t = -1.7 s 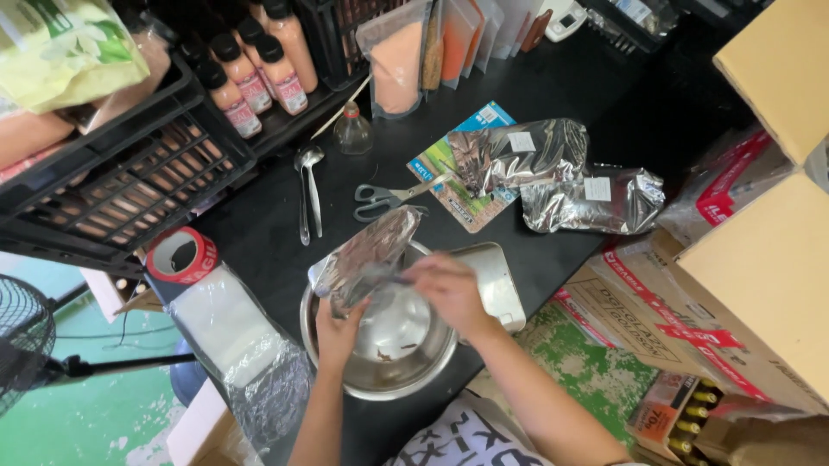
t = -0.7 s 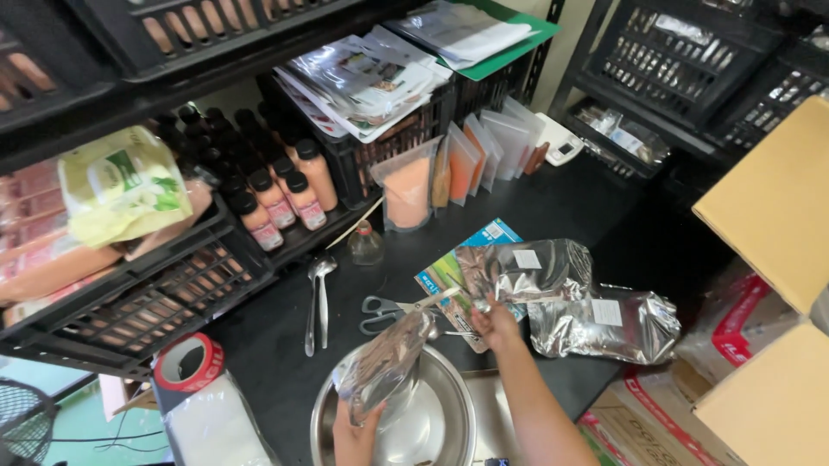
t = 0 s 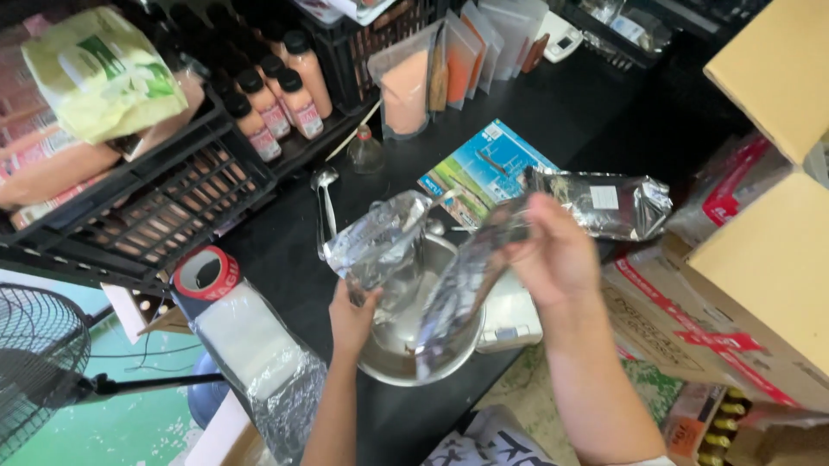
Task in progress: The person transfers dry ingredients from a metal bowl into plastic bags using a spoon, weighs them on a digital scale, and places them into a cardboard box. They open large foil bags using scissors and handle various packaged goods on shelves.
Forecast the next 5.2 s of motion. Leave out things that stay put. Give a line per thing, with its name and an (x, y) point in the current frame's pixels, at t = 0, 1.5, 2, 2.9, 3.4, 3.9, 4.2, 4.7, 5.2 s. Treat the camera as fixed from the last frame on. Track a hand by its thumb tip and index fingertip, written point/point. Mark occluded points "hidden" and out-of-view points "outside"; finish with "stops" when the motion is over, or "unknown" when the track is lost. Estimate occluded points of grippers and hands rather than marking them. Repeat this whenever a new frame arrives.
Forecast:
silver foil bag: (380, 242) (375, 218) (375, 218) (375, 218) (375, 218) hidden hidden hidden hidden
silver foil bag: (469, 287) (358, 289) (358, 289) (358, 289) hidden hidden hidden hidden hidden
silver foil bag: (606, 206) (606, 204) (549, 263) (402, 299) (414, 302) hidden hidden hidden hidden
left hand: (378, 290)/(357, 277) (470, 296)/(480, 287) (501, 317)/(419, 241) (358, 313)/(359, 308) (444, 375)/(437, 351) outside outside outside outside
right hand: (524, 204)/(528, 210) (558, 217)/(542, 224) (645, 226)/(631, 259) (422, 354)/(444, 313) (446, 367)/(445, 348) outside outside outside outside

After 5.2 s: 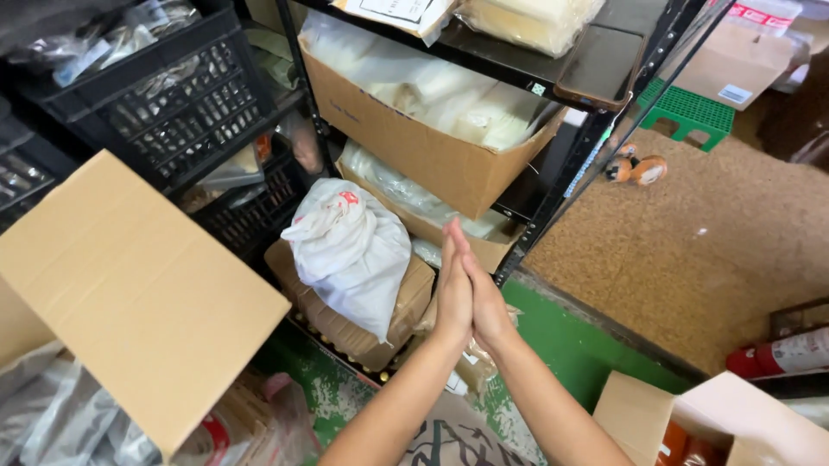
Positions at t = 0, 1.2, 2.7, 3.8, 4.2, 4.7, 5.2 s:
wrapped pack of plastic bags: hidden (454, 266) (454, 266) (461, 251) (457, 264) (462, 292) (465, 345)
left hand: (468, 243)/(455, 217) (479, 332)/(479, 345) (464, 299)/(460, 281) (481, 307)/(469, 285) (479, 306)/(470, 285) (476, 313)/(469, 300) (482, 318)/(485, 316)
right hand: (466, 272)/(462, 246) (472, 359)/(471, 343) (465, 275)/(465, 273) (480, 259)/(481, 255) (476, 257)/(476, 253) (480, 298)/(485, 299) (438, 387)/(438, 390)

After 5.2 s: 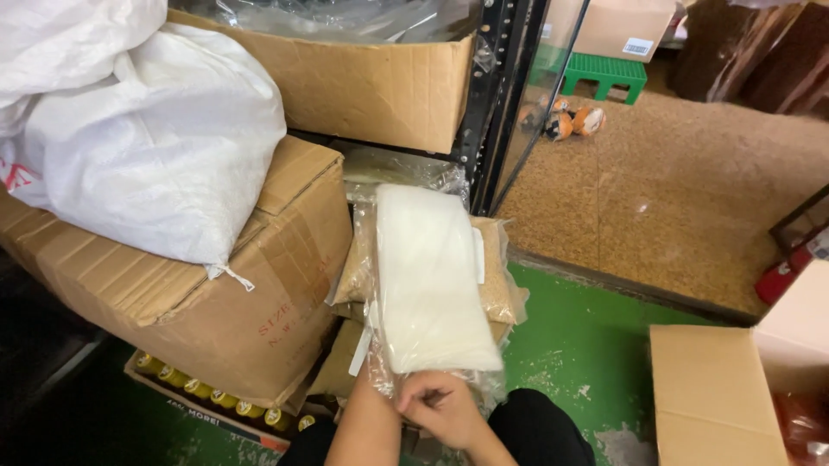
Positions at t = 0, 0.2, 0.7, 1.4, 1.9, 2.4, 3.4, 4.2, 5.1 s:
wrapped pack of plastic bags: (430, 282) (427, 291) (450, 276) (423, 40) hidden hidden hidden hidden hidden
left hand: (451, 259)/(457, 262) (431, 244)/(445, 249) (374, 251)/(391, 238) (223, 116)/(281, 99) unknown
right hand: (397, 402)/(397, 410) (426, 406)/(408, 400) (481, 332)/(483, 303) (549, 183)/(518, 175) unknown

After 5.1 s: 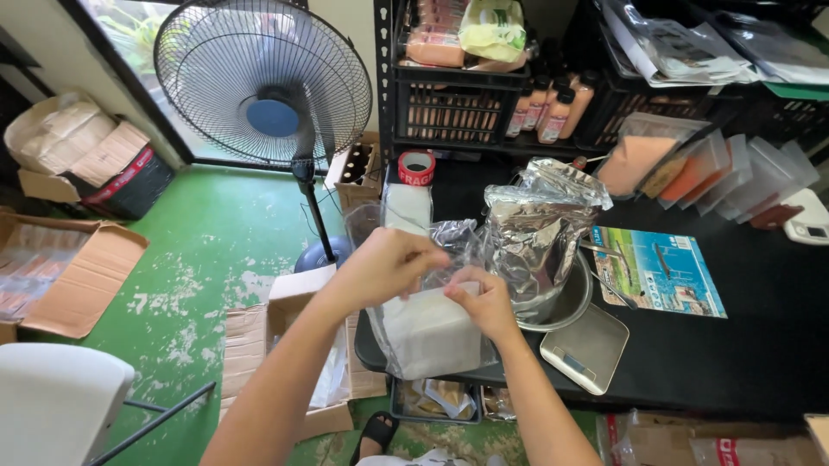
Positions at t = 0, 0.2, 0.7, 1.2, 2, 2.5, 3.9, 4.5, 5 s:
wrapped pack of plastic bags: (431, 330) (426, 332) (409, 321) (409, 314) (410, 334) (460, 276) (421, 284) (393, 272) (407, 250)
left hand: (437, 257)/(441, 265) (393, 300)/(408, 286) (382, 321)/(385, 305) (381, 310)/(381, 293) (380, 363)/(393, 322) (401, 323)/(388, 317) (382, 322)/(402, 293) (366, 279)/(377, 271) (404, 267)/(397, 283)
right hand: (439, 288)/(449, 286) (425, 300)/(437, 296) (417, 287)/(429, 290) (424, 266)/(426, 284) (387, 299)/(397, 313) (345, 307)/(368, 304) (582, 111)/(569, 105) (404, 309)/(398, 305) (438, 330)/(433, 321)

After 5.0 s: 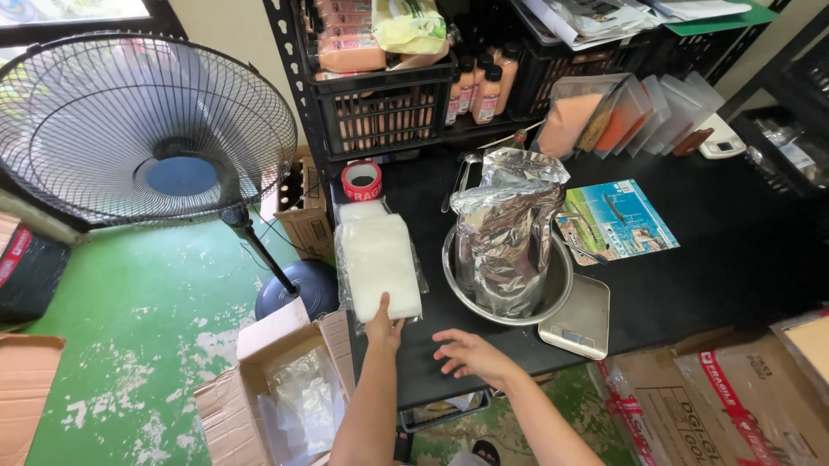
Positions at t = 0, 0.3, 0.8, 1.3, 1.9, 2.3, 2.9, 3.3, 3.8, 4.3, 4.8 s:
silver foil bag: (508, 255) (508, 255) (508, 255) (508, 255) (532, 258) (536, 268) (540, 266) (534, 254) (522, 244) (522, 244) (499, 248)
gray-handled scissors: (564, 215) (564, 215) (564, 215) (564, 215) (564, 215) (544, 211) (542, 210) (599, 202) (667, 244) (619, 234) (670, 184)
left hand: (385, 288)/(381, 304) (392, 292)/(397, 310) (392, 295)/(399, 265) (410, 291)/(403, 284) (518, 229)/(503, 237) (518, 263)/(495, 288) (509, 263)/(503, 271) (496, 234)/(492, 220) (635, 227)/(644, 233) (590, 218)/(587, 212) (530, 195)/(526, 196)
right hand: (444, 347)/(435, 337) (417, 319)/(426, 291) (399, 314)/(421, 284) (441, 295)/(443, 268) (577, 264)/(578, 253) (547, 234)/(544, 220) (550, 230)/(554, 226) (615, 197)/(613, 193) (647, 204)/(654, 178) (616, 279)/(600, 253) (662, 243)/(659, 210)

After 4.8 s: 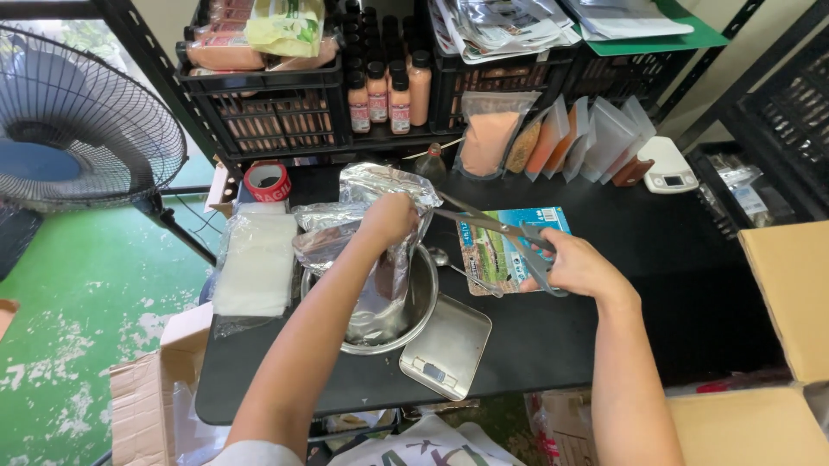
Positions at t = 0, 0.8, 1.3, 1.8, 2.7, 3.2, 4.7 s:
silver foil bag: (373, 274) (370, 292) (375, 294) (377, 286) (362, 285) (356, 288) (344, 292)
gray-handled scissors: (508, 230) (455, 241) (414, 259) (408, 261) (363, 252) (398, 240) (541, 296)
narrow silver foil strip: hidden hidden hidden hidden (365, 232) (350, 225) (517, 277)
left hand: (416, 221)/(416, 222) (410, 242)/(410, 240) (423, 244)/(412, 240) (365, 261)/(359, 249) (337, 252)/(336, 248) (345, 217)/(343, 212) (440, 326)/(448, 300)
right hand: (519, 293)/(532, 254) (483, 266)/(480, 248) (449, 264)/(437, 261) (427, 291)/(441, 258) (393, 263)/(404, 259) (449, 259)/(426, 249) (449, 340)/(483, 308)

